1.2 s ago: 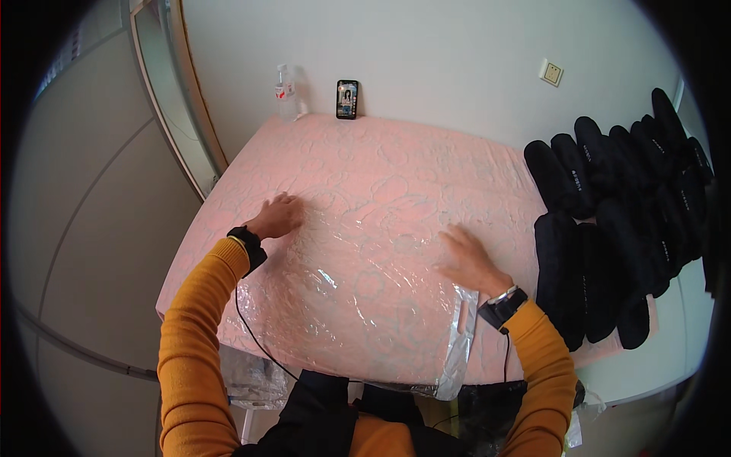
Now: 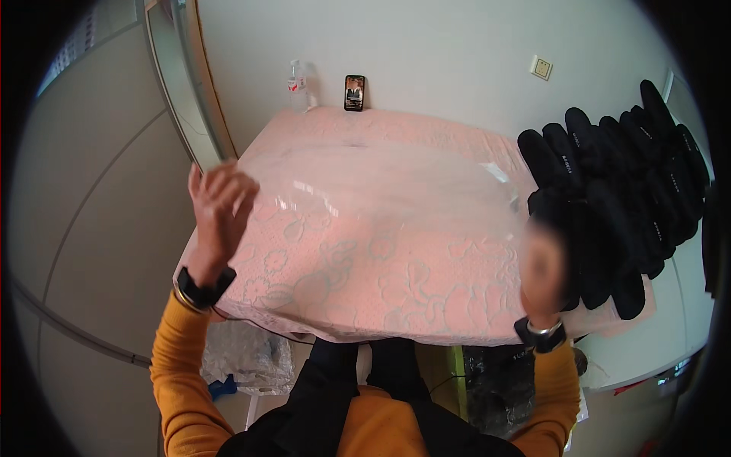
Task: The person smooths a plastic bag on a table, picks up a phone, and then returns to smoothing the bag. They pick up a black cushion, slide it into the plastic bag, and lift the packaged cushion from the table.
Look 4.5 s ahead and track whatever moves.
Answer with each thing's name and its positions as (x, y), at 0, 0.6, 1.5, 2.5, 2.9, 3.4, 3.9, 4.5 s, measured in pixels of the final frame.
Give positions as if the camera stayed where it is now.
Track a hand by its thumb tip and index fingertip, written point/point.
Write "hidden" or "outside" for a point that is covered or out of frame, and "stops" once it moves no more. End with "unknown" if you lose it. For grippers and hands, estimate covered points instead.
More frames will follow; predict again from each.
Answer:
clear plastic bag with white handle strip: (383, 192) (360, 240) (354, 246) (346, 250) (349, 264) (341, 252) (338, 257) (349, 249)
left hand: (250, 190)/(251, 185) (272, 274)/(272, 265) (452, 323)/(449, 279) (267, 282)/(243, 256) (345, 306)/(334, 269) (362, 290)/(352, 254) (252, 266)/(240, 243) (407, 338)/(405, 294)
right hand: (532, 249)/(533, 247) (456, 302)/(459, 293) (420, 320)/(418, 291) (419, 322)/(417, 292) (417, 308)/(415, 290) (391, 310)/(401, 268) (407, 314)/(421, 272) (394, 331)/(416, 289)

